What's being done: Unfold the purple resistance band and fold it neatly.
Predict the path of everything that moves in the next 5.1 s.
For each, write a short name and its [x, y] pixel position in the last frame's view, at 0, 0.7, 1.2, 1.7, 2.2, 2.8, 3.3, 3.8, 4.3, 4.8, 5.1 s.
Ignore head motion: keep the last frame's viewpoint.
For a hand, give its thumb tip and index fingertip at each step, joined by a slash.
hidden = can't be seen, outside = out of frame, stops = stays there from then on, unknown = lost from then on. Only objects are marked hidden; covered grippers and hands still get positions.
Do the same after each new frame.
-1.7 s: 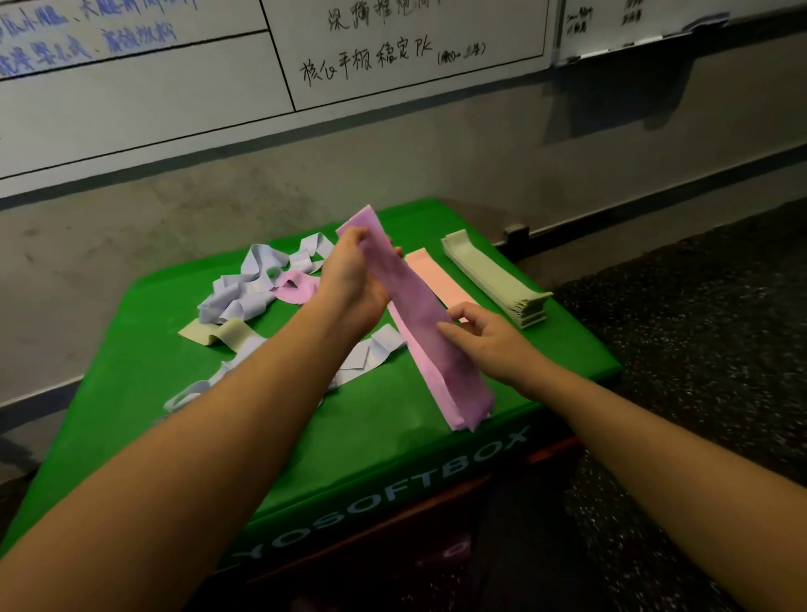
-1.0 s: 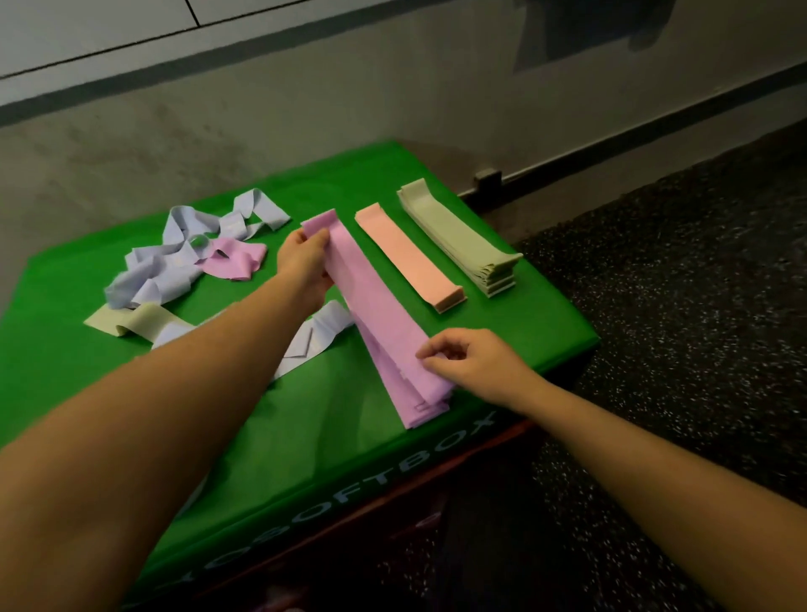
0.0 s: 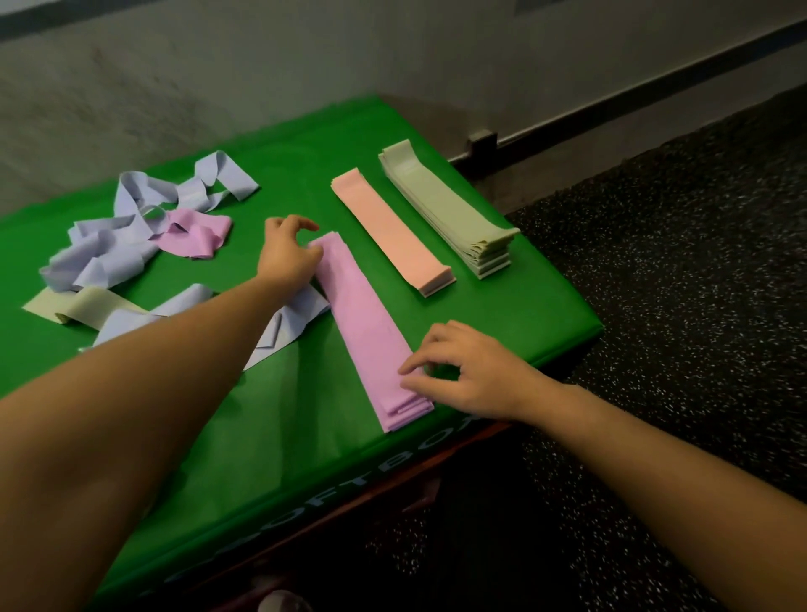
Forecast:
purple resistance band: [193, 233] [193, 233] [193, 233] [184, 234] [173, 247] [145, 290] [228, 340] [217, 405] [212, 415] [229, 405] [217, 405]
left hand: [318, 244]/[315, 227] [122, 320]/[131, 314] [120, 314]/[129, 312] [142, 321]/[155, 320] [153, 323]/[154, 315] [165, 319]/[153, 296] [39, 313]/[59, 330] [86, 419]/[116, 392] [46, 408]/[50, 407] [27, 384]/[34, 377] [46, 391]/[43, 388]
right hand: [402, 381]/[399, 372] [265, 337]/[260, 339] [178, 291]/[171, 289] [191, 259]/[197, 235] [178, 266]/[188, 259] [84, 260]/[38, 249] [151, 277]/[150, 267] [229, 291]/[242, 328] [294, 392]/[284, 384] [305, 409]/[304, 395] [298, 383]/[297, 376]

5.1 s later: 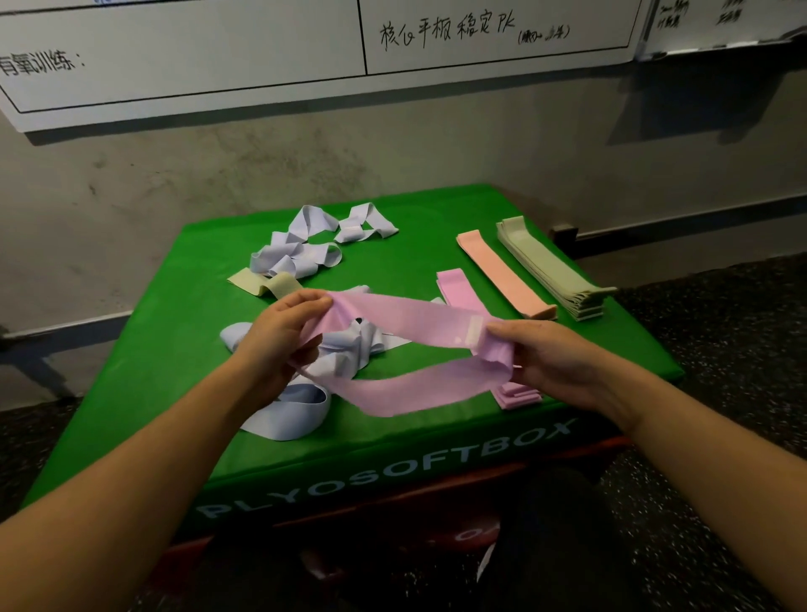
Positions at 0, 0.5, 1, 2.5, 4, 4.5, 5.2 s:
purple resistance band: [406, 350] [439, 369] [436, 358] [466, 308] [492, 335] [490, 335] hidden
stack of purple resistance bands: [469, 305] [469, 305] [469, 305] [469, 305] [469, 305] [500, 332] [467, 314]
left hand: [330, 307]/[334, 304] [377, 319]/[380, 306] [416, 324]/[420, 316] [444, 237]/[455, 238] [456, 277]/[456, 276] [464, 282]/[455, 280] [401, 270]/[411, 242]
right hand: [487, 332]/[469, 338] [458, 306]/[445, 314] [441, 304]/[438, 297] [473, 324]/[465, 322] [516, 376]/[513, 366] [512, 378]/[527, 360] [519, 377]/[513, 363]

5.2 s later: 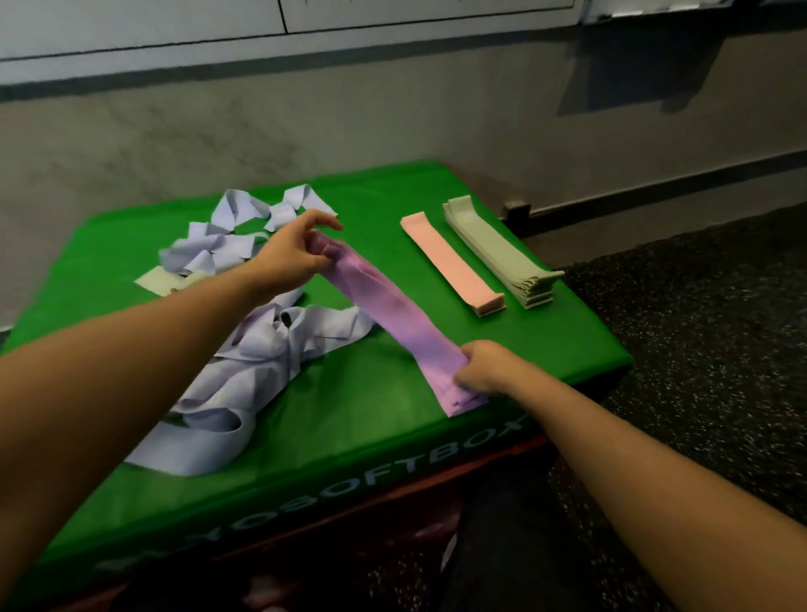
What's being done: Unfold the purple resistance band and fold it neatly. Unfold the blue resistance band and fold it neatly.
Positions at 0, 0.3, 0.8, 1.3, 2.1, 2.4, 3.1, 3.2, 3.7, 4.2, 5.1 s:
stack of purple resistance bands: [398, 317] [370, 345] [376, 396] [381, 382] [403, 301] [408, 272] [405, 280] [405, 281] [388, 261] stops
left hand: [329, 264]/[338, 232] [264, 339]/[293, 304] [274, 408]/[303, 367] [266, 406]/[292, 367] [329, 234]/[348, 210] [361, 213]/[371, 189] [367, 230]/[376, 212] [366, 226]/[369, 208] [309, 253]/[319, 245] [172, 315]/[178, 310] [128, 297]/[166, 315]
right hand: [465, 377]/[460, 359] [470, 357]/[460, 349] [456, 379]/[452, 358] [473, 369]/[468, 361] [481, 382]/[448, 353] [448, 336]/[438, 325] [438, 324]/[431, 311] [435, 322]/[427, 303] [389, 321]/[378, 305] [250, 316]/[243, 310] [149, 275]/[150, 278]

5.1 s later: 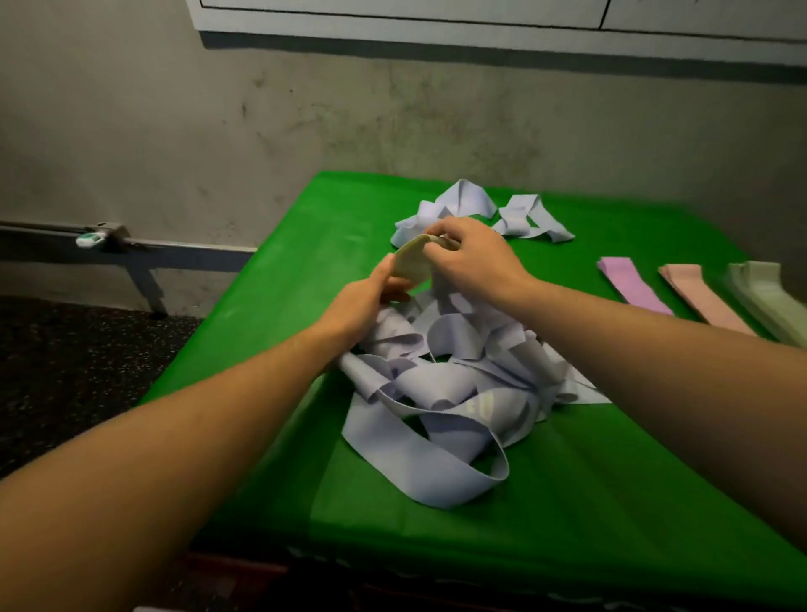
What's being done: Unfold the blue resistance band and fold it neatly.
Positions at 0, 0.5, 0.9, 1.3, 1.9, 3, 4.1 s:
green resistance band: [415, 257] [520, 277] [657, 350] outside outside outside hidden
left hand: [393, 261]/[414, 292] [447, 235]/[455, 211] [600, 293]/[561, 218] [767, 273]/[744, 230] outside [776, 271]/[756, 250] [525, 379]/[487, 350]
right hand: [427, 246]/[421, 248] [504, 287]/[481, 235] [687, 390]/[687, 354] outside outside outside [605, 377]/[626, 339]

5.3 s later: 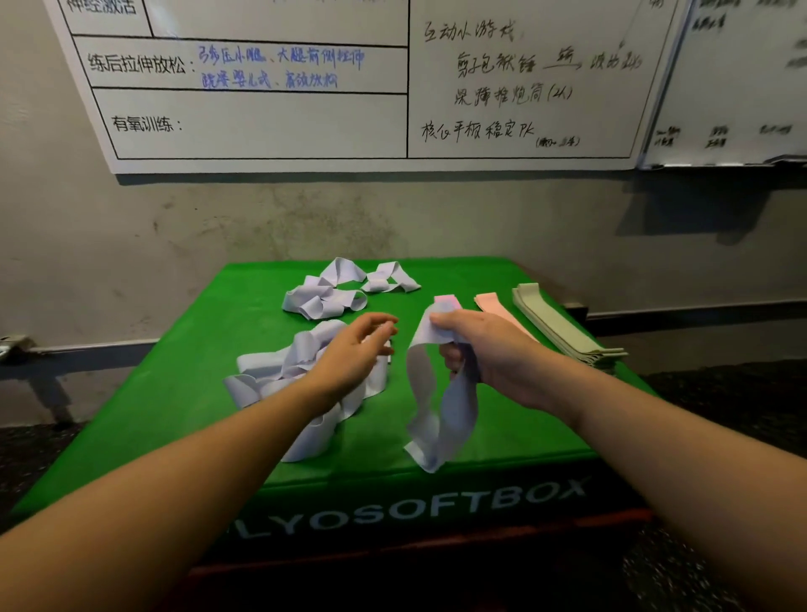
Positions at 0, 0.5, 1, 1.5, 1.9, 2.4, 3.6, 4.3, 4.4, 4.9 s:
blue resistance band: [444, 385] [458, 442] [456, 433] [444, 428] [430, 402] [422, 393] [447, 410] stops
blue resistance band: hidden hidden hidden hidden hidden hidden hidden [368, 373] [367, 370] [383, 363]
left hand: [393, 327]/[401, 326] [459, 358]/[462, 360] [459, 348]/[457, 342] [439, 337]/[428, 317] [430, 333]/[439, 323] [411, 323]/[409, 316] [386, 348]/[388, 337] [340, 372]/[337, 370] [337, 369]/[334, 368] [331, 369]/[329, 364]
right hand: [428, 320]/[436, 338] [448, 345]/[458, 357] [460, 331]/[463, 329] [450, 333]/[446, 325] [441, 310]/[438, 309] [430, 380]/[428, 380] [418, 372]/[412, 364] [368, 372]/[386, 370] [369, 368]/[379, 367] [397, 345]/[381, 333]

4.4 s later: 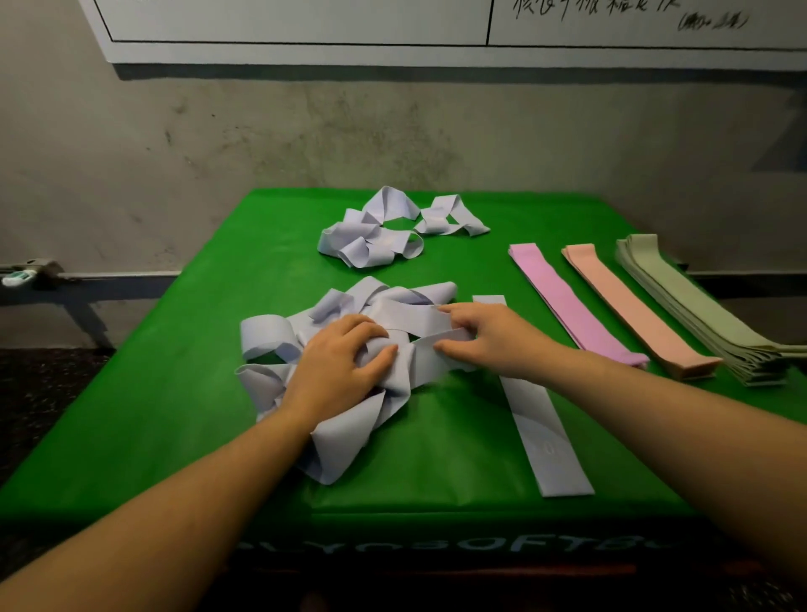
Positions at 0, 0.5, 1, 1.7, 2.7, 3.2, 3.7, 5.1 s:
blue resistance band: [434, 351] [458, 344] [475, 361] [505, 359] [519, 502] outside outside [574, 525]
left hand: [393, 346]/[387, 340] [386, 346]/[382, 338] [390, 354]/[392, 341] [432, 315]/[436, 290] [492, 388]/[522, 401] [556, 434]/[554, 463] [603, 496]/[574, 471] [538, 397]/[574, 345]
right hand: [435, 347]/[452, 348] [479, 321]/[458, 303] [468, 368]/[477, 365] [490, 309]/[490, 300] [544, 399]/[545, 355] [571, 491]/[543, 435] [593, 451]/[622, 468] [622, 416]/[596, 443]

